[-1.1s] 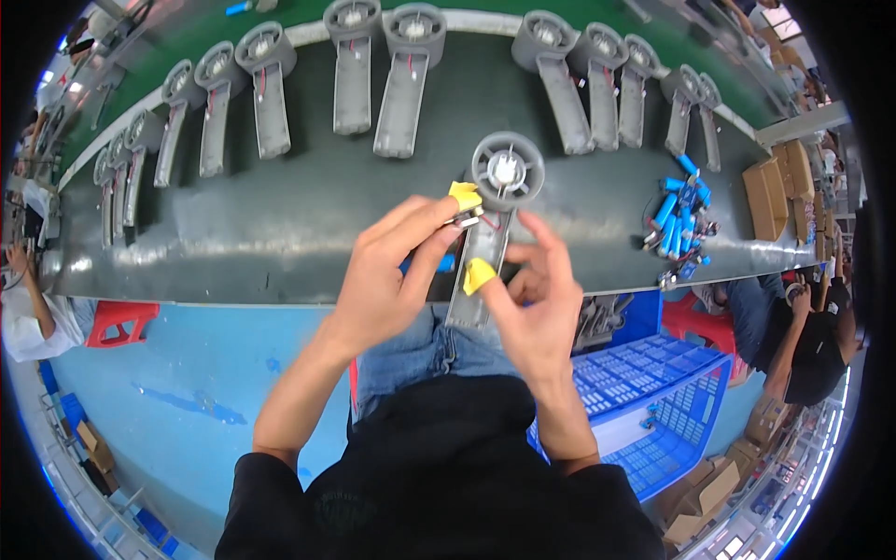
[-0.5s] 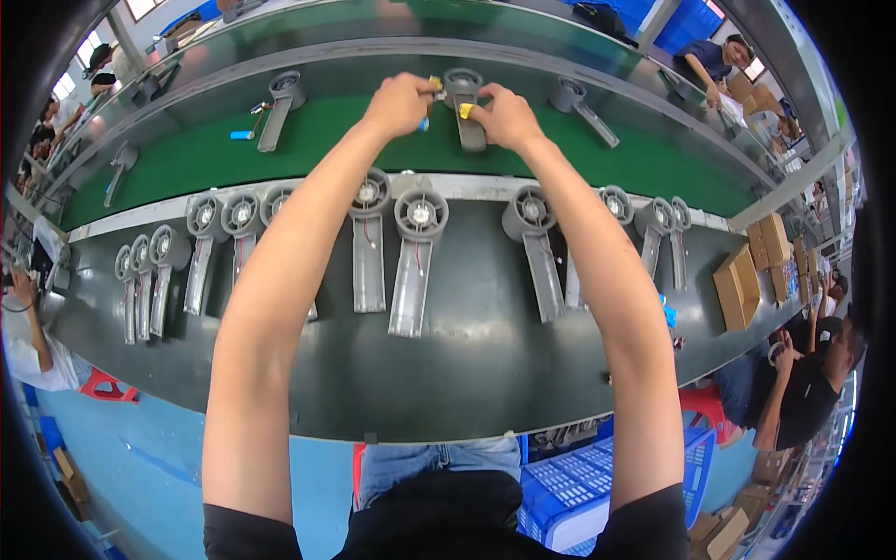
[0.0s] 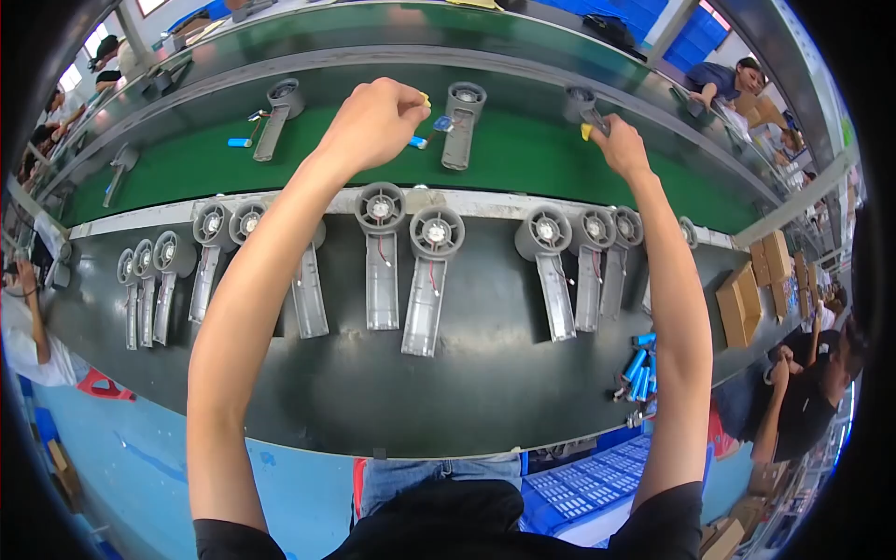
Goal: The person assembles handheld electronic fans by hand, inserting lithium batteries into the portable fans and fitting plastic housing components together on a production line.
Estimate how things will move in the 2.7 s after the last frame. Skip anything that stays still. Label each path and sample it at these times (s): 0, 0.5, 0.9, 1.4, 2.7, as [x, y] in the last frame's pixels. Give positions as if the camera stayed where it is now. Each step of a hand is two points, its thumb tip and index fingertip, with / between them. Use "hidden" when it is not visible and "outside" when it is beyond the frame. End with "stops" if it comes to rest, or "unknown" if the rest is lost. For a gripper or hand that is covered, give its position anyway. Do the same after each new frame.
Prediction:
gray plastic fan housing: [588, 113] [536, 382] [511, 382] [537, 439] [517, 397]
blue battery with wired circuit board: hidden hidden [672, 352] [569, 428] [472, 387]
left hand: [427, 115]/[421, 108] [516, 381]/[514, 310] [498, 381]/[493, 308] [540, 436]/[563, 380] [477, 400]/[480, 376]
right hand: [591, 131]/[606, 124] [598, 395]/[603, 369] [686, 353]/[688, 346] [612, 411]/[620, 393] [508, 393]/[512, 382]

